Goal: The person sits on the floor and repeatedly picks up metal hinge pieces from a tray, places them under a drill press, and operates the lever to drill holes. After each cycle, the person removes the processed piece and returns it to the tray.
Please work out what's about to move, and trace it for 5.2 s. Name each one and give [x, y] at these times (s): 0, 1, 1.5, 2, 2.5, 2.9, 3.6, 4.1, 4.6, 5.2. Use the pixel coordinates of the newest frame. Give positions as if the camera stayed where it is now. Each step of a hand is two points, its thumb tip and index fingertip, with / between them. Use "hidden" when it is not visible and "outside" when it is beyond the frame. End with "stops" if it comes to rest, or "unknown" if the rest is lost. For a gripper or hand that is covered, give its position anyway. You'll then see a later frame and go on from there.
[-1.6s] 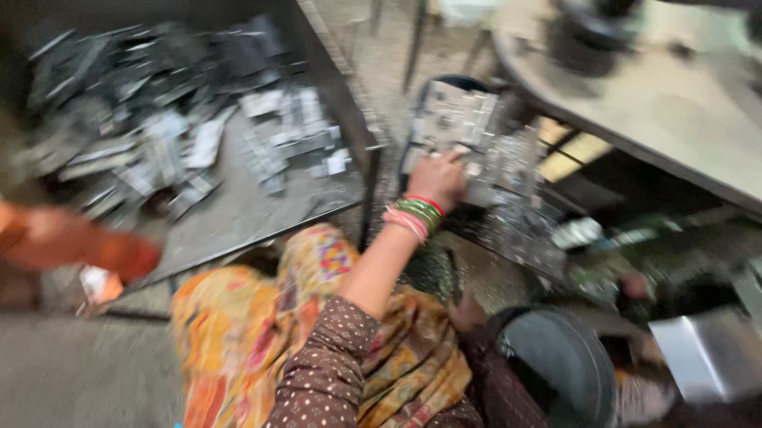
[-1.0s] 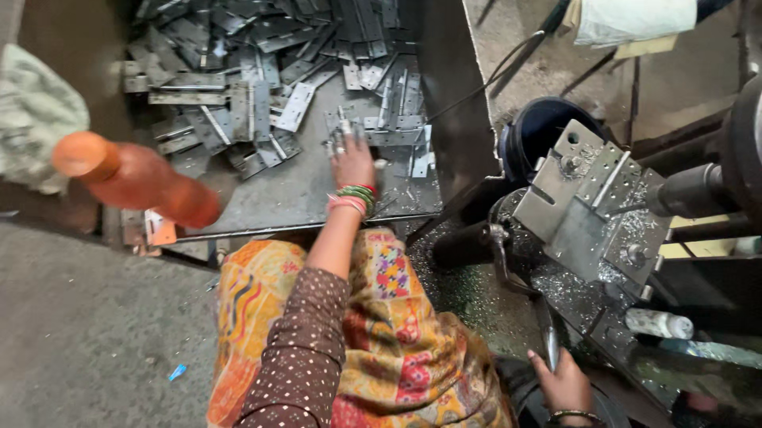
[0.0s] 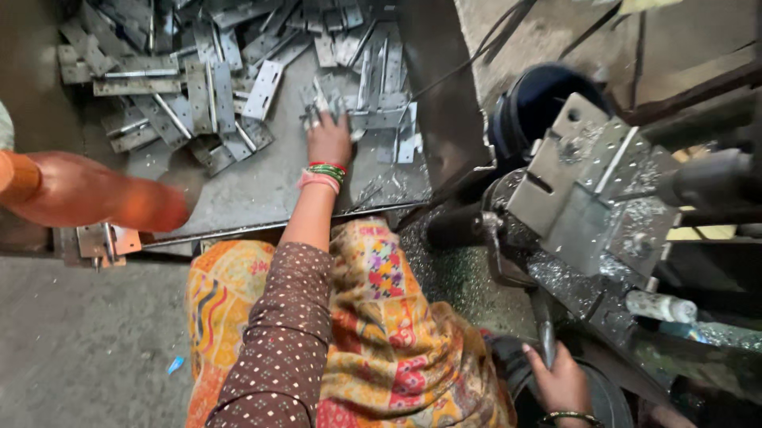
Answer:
steel butt hinge: [324, 105] [583, 238] [558, 226] [592, 268] [558, 231] [547, 238] stops
bent steel drill press lever: [543, 319] [521, 311] [520, 313] [523, 315] [522, 320] [525, 320] outside stops
left hand: [344, 128]/[341, 105] [531, 300]/[570, 291] [518, 265]/[549, 250] [557, 318]/[591, 308] [522, 278]/[549, 258] [507, 370]/[524, 317] outside/[537, 412] outside/[482, 396] outside outside
right hand: [527, 348]/[547, 351] [508, 337]/[527, 342] [506, 339]/[528, 342] [508, 341]/[530, 345] [510, 340]/[532, 343] [511, 342]/[535, 343] outside outside outside outside

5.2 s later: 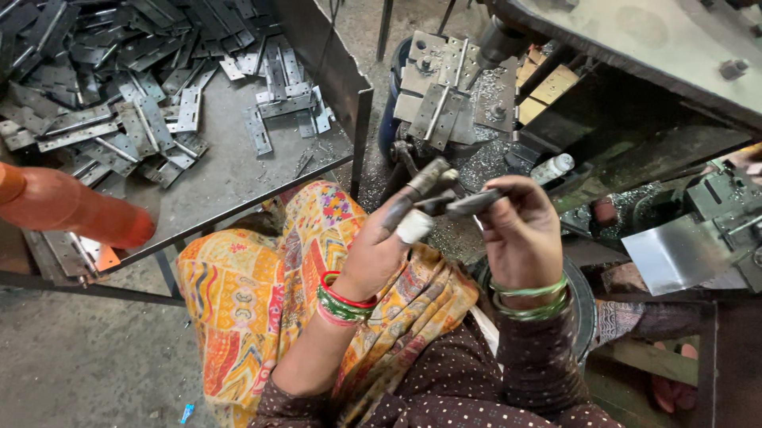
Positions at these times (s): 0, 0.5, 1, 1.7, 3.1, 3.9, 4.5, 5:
steel butt hinge: [436, 114] [436, 114] [436, 114] [436, 114] [436, 114] [436, 114] [452, 120] [455, 112]
bent steel drill press lever: [490, 209] [490, 209] [490, 209] [490, 209] [490, 209] [490, 209] [470, 187] [470, 187]
grey finger guard sleeve: [474, 202] [551, 202] [476, 225] [460, 238] [455, 244] hidden hidden hidden
left hand: [422, 223]/[429, 186] [377, 229]/[403, 186] [392, 246]/[406, 182] [451, 278]/[436, 191] [467, 271]/[444, 184] [447, 188]/[432, 139] [448, 160]/[464, 139] [444, 142]/[449, 118]
right hand: [494, 202]/[494, 185] [551, 203]/[548, 183] [499, 217]/[493, 203] [480, 237]/[481, 224] [474, 252]/[481, 240] [463, 223]/[482, 195] [461, 223]/[476, 214] [458, 221]/[474, 213]

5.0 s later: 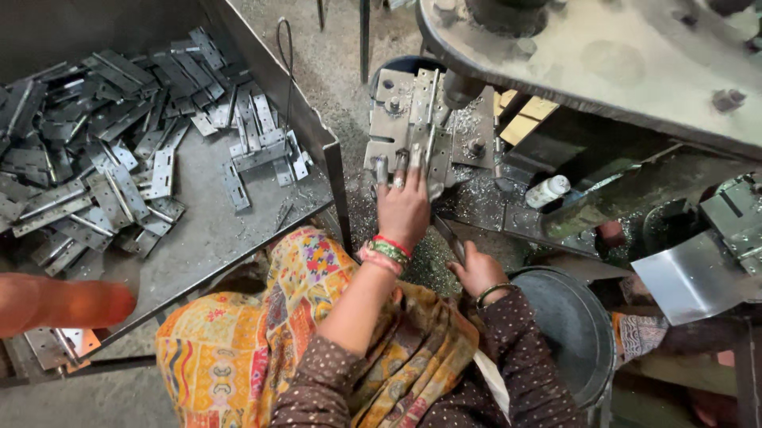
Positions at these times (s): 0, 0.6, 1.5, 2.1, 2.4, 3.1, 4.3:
steel butt hinge: [430, 155] [428, 143] [431, 119] [431, 119] [432, 115] [432, 100] [413, 149]
bent steel drill press lever: [450, 240] [436, 260] [451, 248] [449, 248] [438, 258] [438, 257] [453, 246]
left hand: [419, 191]/[422, 165] [420, 186]/[419, 172] [426, 157]/[426, 152] [428, 158]/[426, 155] [425, 154]/[425, 149] [427, 135]/[423, 141] [411, 163]/[404, 136]
right hand: [449, 263]/[467, 252] [434, 275]/[447, 264] [448, 271]/[465, 267] [446, 270]/[463, 267] [434, 274]/[447, 263] [434, 273]/[446, 267] [445, 267]/[464, 267]

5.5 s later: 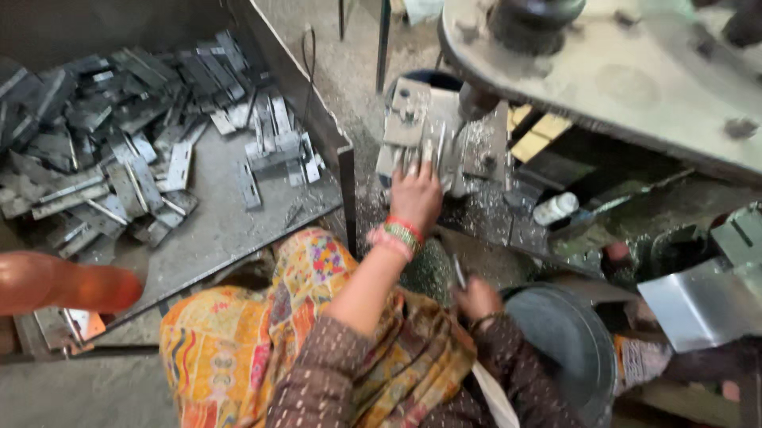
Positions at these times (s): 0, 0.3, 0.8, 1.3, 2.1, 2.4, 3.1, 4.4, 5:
steel butt hinge: [439, 145] [441, 140] [445, 124] [443, 129] [448, 112] [448, 111] [447, 110] [447, 110] [447, 104]
steel butt hinge: [248, 185] [248, 185] [248, 185] [248, 185] [248, 185] [248, 185] [246, 175] [445, 174] [444, 160]
bent steel drill press lever: [455, 264] [442, 268] [449, 266] [453, 261] [443, 267] [447, 272] [482, 255] [454, 261] [446, 269]
left hand: [430, 186]/[430, 173] [436, 175]/[434, 174] [440, 164]/[439, 159] [437, 171]/[436, 167] [436, 151]/[435, 151] [432, 167]/[431, 164] [258, 196]/[226, 175] [439, 214]/[443, 191] [435, 192]/[431, 180]
right hand: [447, 285]/[462, 281] [437, 287]/[454, 272] [446, 286]/[459, 281] [446, 285]/[462, 287] [440, 286]/[452, 277] [442, 288]/[451, 280] [475, 280]/[494, 287] [448, 284]/[468, 287] [443, 289]/[458, 284]

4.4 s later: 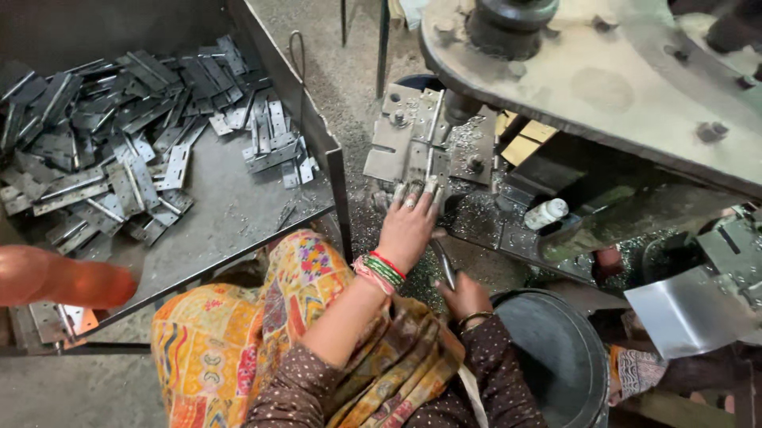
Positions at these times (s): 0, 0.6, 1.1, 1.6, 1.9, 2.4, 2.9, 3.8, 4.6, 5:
steel butt hinge: [433, 118] [434, 106] [434, 96] hidden hidden hidden hidden hidden hidden hidden
steel butt hinge: [427, 172] [429, 160] [429, 146] [430, 138] [434, 128] [436, 114] [430, 131] [405, 156] [430, 155] [430, 143]
left hand: [424, 212]/[428, 190] [421, 191]/[418, 179] [423, 183]/[421, 175] [422, 176]/[422, 177] [426, 169]/[427, 166] [424, 149]/[425, 149] [420, 179]/[418, 177] [409, 177]/[402, 149] [419, 189]/[417, 180] [421, 178]/[422, 171]
right hand: [436, 284]/[456, 287] [432, 289]/[448, 284] [439, 288]/[455, 288] [438, 288]/[455, 285] [428, 289]/[441, 282] [433, 291]/[446, 283] [439, 285]/[458, 287] [437, 283]/[456, 285] [428, 289]/[443, 280] [438, 288]/[454, 286]

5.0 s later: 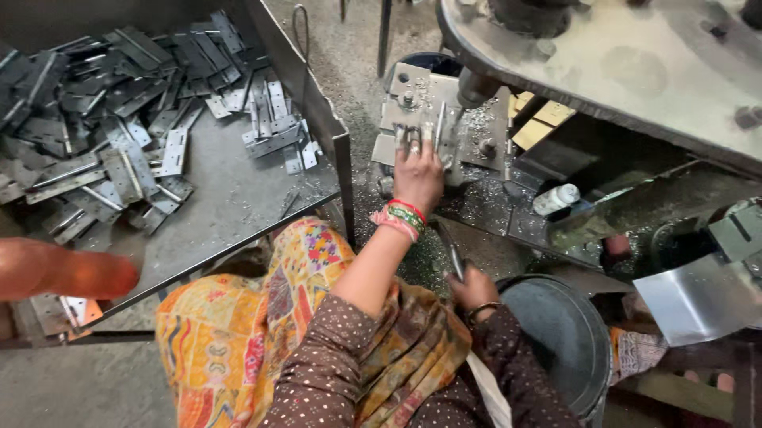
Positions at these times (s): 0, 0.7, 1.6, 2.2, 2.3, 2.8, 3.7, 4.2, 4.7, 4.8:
steel butt hinge: [439, 128] [446, 109] [447, 95] stops
steel butt hinge: [129, 172] [129, 172] [129, 172] [129, 172] [122, 163] [142, 177] [234, 217] [359, 187] [439, 163] [440, 164]
steel butt hinge: [127, 136] [127, 136] [127, 136] [127, 136] [127, 136] [137, 153] [155, 165] stops
folded shiny steel hinge: [174, 152] [174, 152] [174, 152] [174, 152] [174, 152] [173, 138] [192, 148] stops
bent steel drill press lever: [451, 252] [447, 255] [441, 255] [482, 231] [486, 231] [484, 230] [471, 237] [457, 248] stops
left hand: [431, 165]/[431, 157] [440, 152]/[439, 150] [436, 144]/[437, 147] [218, 169]/[174, 155] [195, 166]/[144, 155] [179, 177]/[171, 173] [224, 214]/[212, 210] [358, 219]/[364, 209] [440, 217]/[453, 188] [435, 208]/[441, 176]
right hand: [444, 275]/[460, 273] [443, 274]/[458, 268] [432, 275]/[447, 267] [472, 258]/[491, 254] [475, 261]/[492, 255] [477, 257]/[495, 260] [465, 264]/[486, 263] [451, 270]/[472, 271] [445, 273]/[465, 276] [445, 273]/[465, 274]

